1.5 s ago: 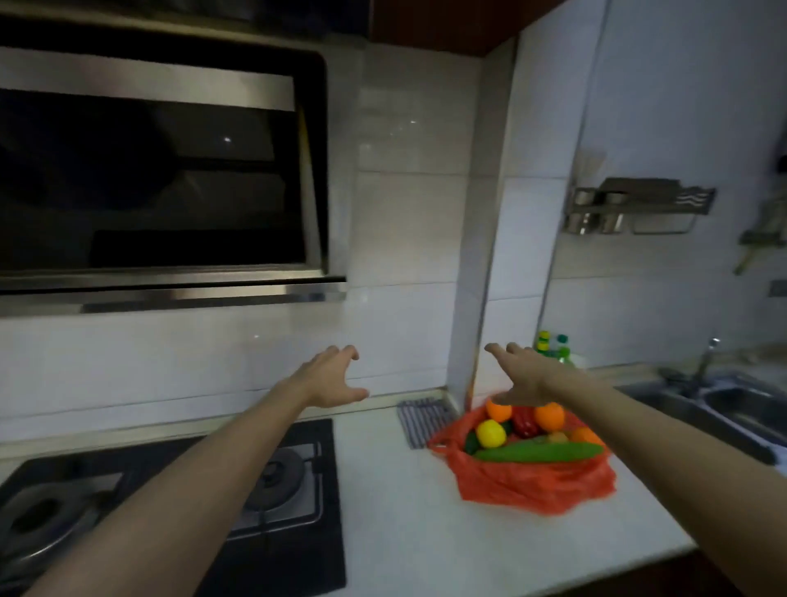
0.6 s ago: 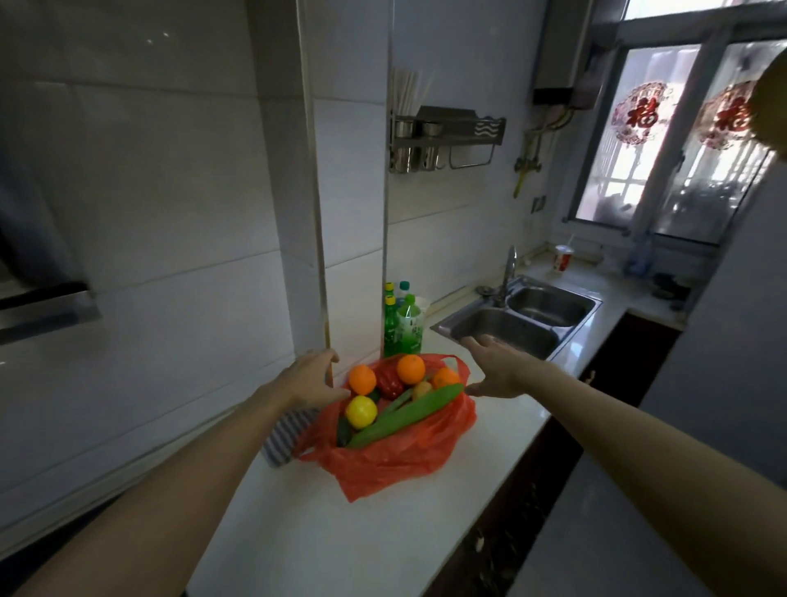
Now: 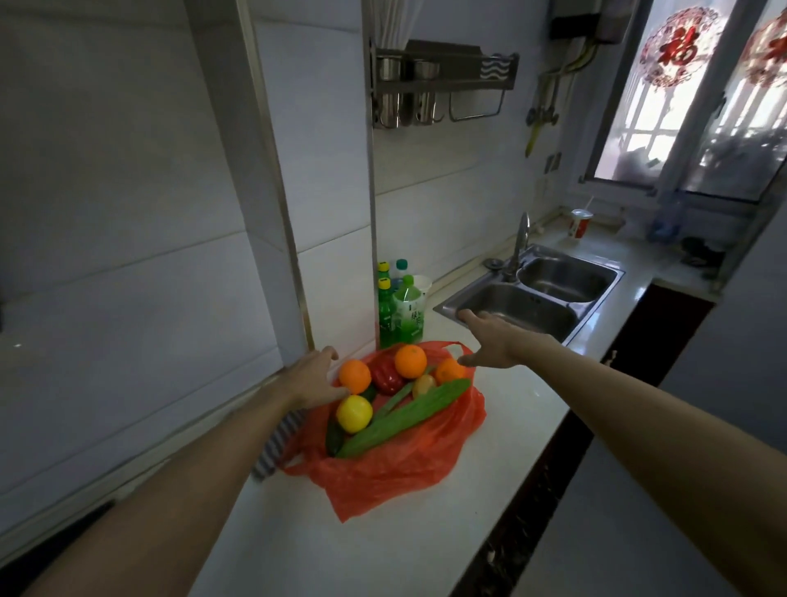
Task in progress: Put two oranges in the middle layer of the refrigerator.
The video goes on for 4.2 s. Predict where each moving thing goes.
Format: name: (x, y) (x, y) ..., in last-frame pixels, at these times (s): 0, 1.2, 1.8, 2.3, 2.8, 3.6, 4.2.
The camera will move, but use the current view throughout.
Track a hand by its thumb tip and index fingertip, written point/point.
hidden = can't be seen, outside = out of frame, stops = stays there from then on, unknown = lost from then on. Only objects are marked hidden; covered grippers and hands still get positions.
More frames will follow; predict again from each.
orange: (354, 375) (361, 371) (363, 371) (313, 386) outside hidden hidden
orange: (411, 361) (408, 355) (406, 356) (372, 353) (185, 452) hidden hidden
left hand: (354, 391)/(334, 355) (373, 387)/(358, 358) (366, 381)/(360, 358) (318, 398)/(309, 368) outside unknown
right hand: (459, 361)/(458, 308) (409, 371)/(402, 337) (407, 368)/(399, 336) (371, 369)/(362, 334) (193, 482)/(169, 420) unknown

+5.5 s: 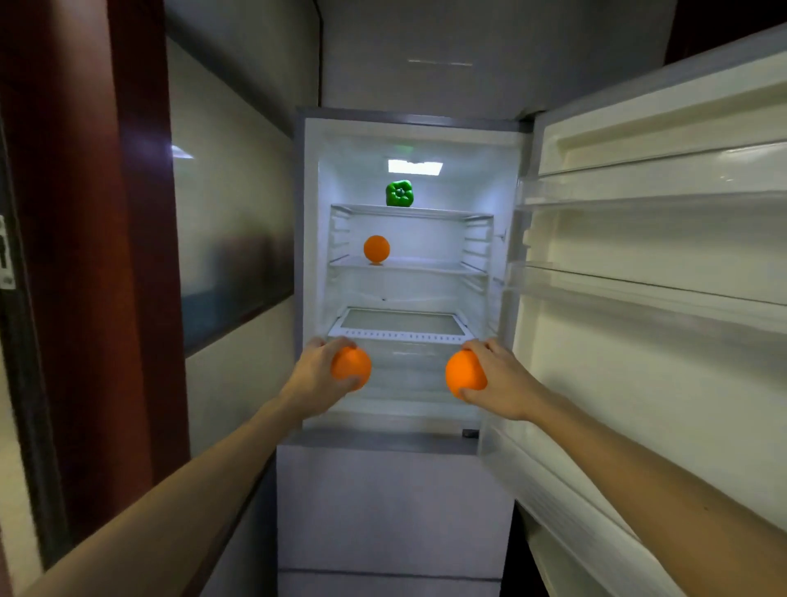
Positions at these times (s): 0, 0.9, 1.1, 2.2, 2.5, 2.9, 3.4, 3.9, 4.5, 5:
orange: (350, 367) (368, 301) (371, 282) (389, 248) stops
orange: (466, 373) (434, 291) (424, 273) (418, 247) stops
left hand: (361, 379)/(353, 341) (378, 310)/(369, 283) (381, 290)/(373, 266) (396, 254)/(389, 233) (395, 255)/(389, 236) (396, 251)/(389, 236) (393, 251)/(381, 233) (386, 258)/(373, 238) (370, 283)/(360, 259) (350, 321)/(344, 293)
right hand: (456, 392)/(462, 347) (426, 303)/(430, 268) (416, 284)/(421, 251) (410, 254)/(421, 231) (409, 255)/(419, 234) (406, 254)/(415, 234) (407, 253)/(417, 230) (408, 261)/(418, 240) (403, 298)/(409, 267) (393, 333)/(403, 300)

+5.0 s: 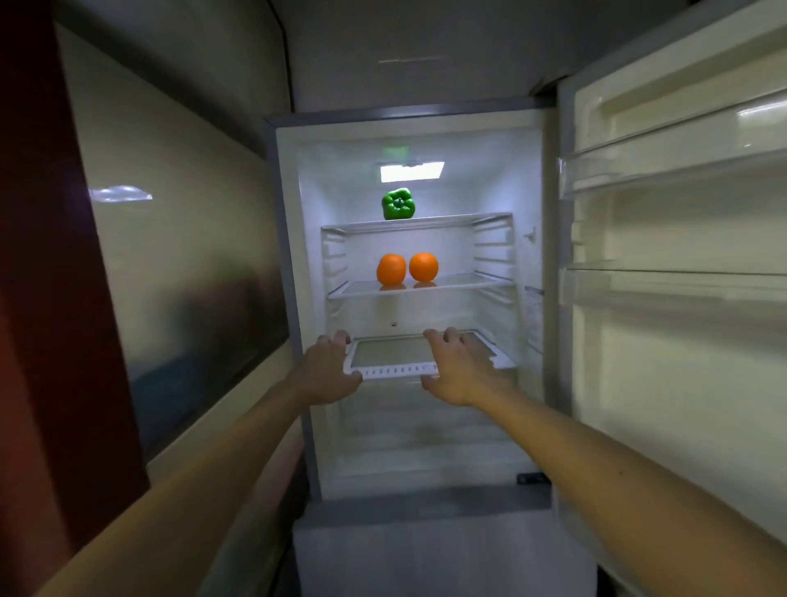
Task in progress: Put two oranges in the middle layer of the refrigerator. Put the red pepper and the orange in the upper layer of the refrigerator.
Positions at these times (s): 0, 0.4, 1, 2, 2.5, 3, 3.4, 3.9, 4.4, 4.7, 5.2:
left hand: (364, 370)/(352, 334) (363, 402)/(356, 355) (400, 447)/(395, 391) outside/(528, 578) unknown
right hand: (421, 378)/(427, 332) (440, 400)/(446, 344) (524, 432)/(522, 359) outside unknown

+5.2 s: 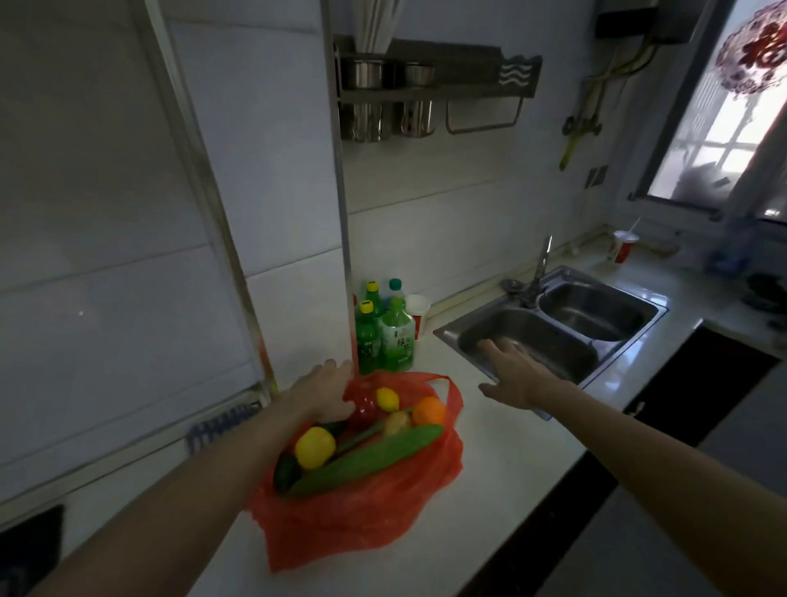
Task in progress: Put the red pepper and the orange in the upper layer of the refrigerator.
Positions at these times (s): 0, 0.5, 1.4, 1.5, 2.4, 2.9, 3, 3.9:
orange: (429, 412) (429, 412) (425, 412) (424, 412) (428, 387) (409, 368) (395, 367) outside
red bell pepper: (360, 405) (360, 405) (366, 404) (366, 405) (371, 399) (347, 388) (331, 394) outside
left hand: (356, 402)/(349, 372) (360, 414)/(358, 384) (373, 417)/(366, 378) (373, 418)/(366, 382) (383, 414)/(369, 374) (358, 405)/(343, 364) (346, 410)/(328, 371) outside
right hand: (477, 388)/(479, 339) (445, 397)/(445, 358) (424, 423)/(410, 392) (423, 426)/(404, 395) (427, 396)/(418, 367) (407, 381)/(396, 350) (394, 380)/(383, 347) outside

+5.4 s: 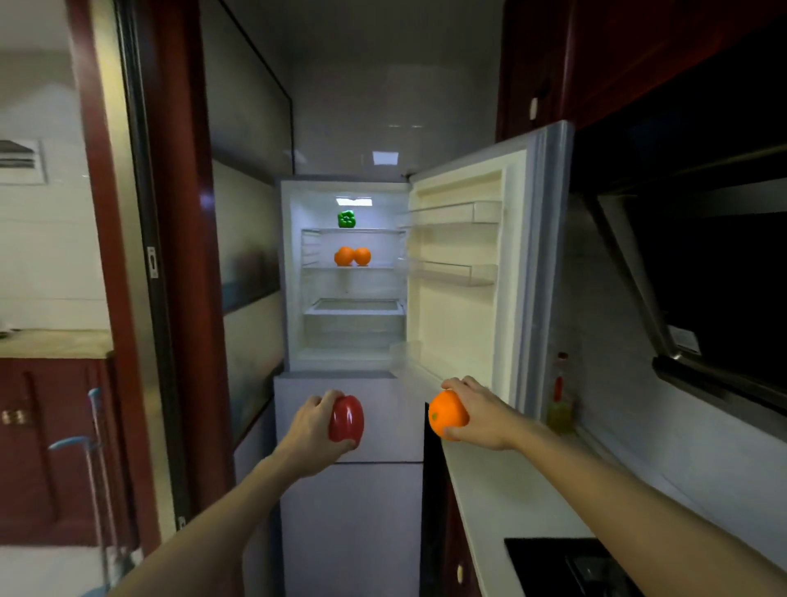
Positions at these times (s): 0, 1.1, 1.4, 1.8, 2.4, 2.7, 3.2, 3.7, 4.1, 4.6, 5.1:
orange: (448, 414) (343, 345) (345, 335) (356, 313) (365, 296) (365, 293) (362, 278) (354, 265) (351, 255) stops
red bell pepper: (346, 421) (269, 351) (278, 340) (296, 315) (311, 292) (314, 282) (316, 263) (318, 238) (326, 222) stops
left hand: (357, 446)/(343, 394) (278, 365)/(267, 331) (286, 352)/(276, 321) (304, 326)/(294, 299) (318, 302)/(308, 278) (320, 292)/(312, 268) (323, 272)/(316, 251) (324, 248)/(316, 226) (331, 228)/(322, 209) (332, 220)/(321, 204) (336, 221)/(324, 210)
right hand: (442, 431)/(442, 384) (334, 356)/(340, 327) (336, 344)/(342, 317) (349, 321)/(354, 298) (358, 303)/(361, 283) (359, 300)/(362, 280) (356, 284)/(360, 264) (349, 271)/(354, 252) (346, 260)/(351, 243) stops

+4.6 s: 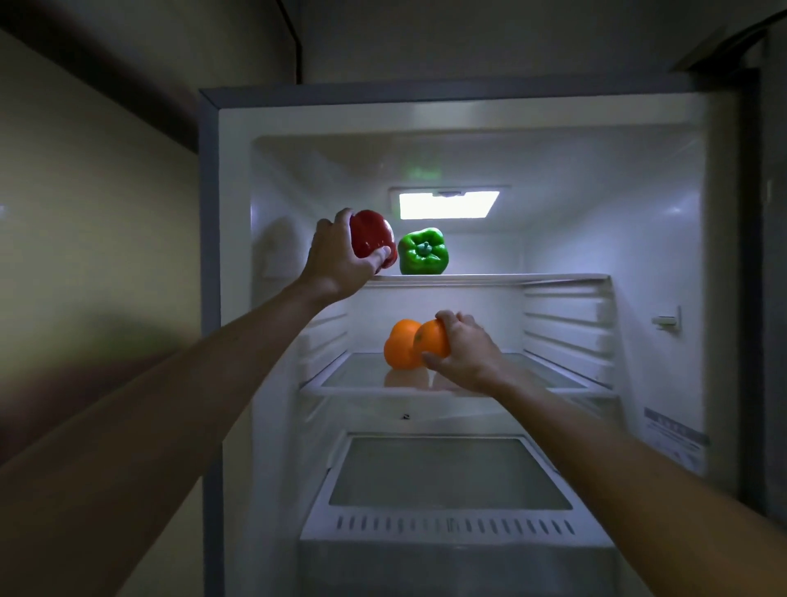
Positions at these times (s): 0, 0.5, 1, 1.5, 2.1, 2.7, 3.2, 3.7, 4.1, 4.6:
red bell pepper: (371, 239) (375, 249) (372, 257) stops
left hand: (388, 249)/(353, 207) (393, 254)/(360, 229) (391, 253)/(352, 223) (373, 262)/(342, 221) (369, 353)/(350, 293) (370, 535)/(366, 423) outside/(357, 580) unknown
right hand: (419, 355)/(436, 312) (418, 356)/(432, 321) (419, 355)/(433, 316) (426, 355)/(441, 307) (434, 399)/(456, 331) (480, 529)/(489, 404) outside/(602, 578) unknown

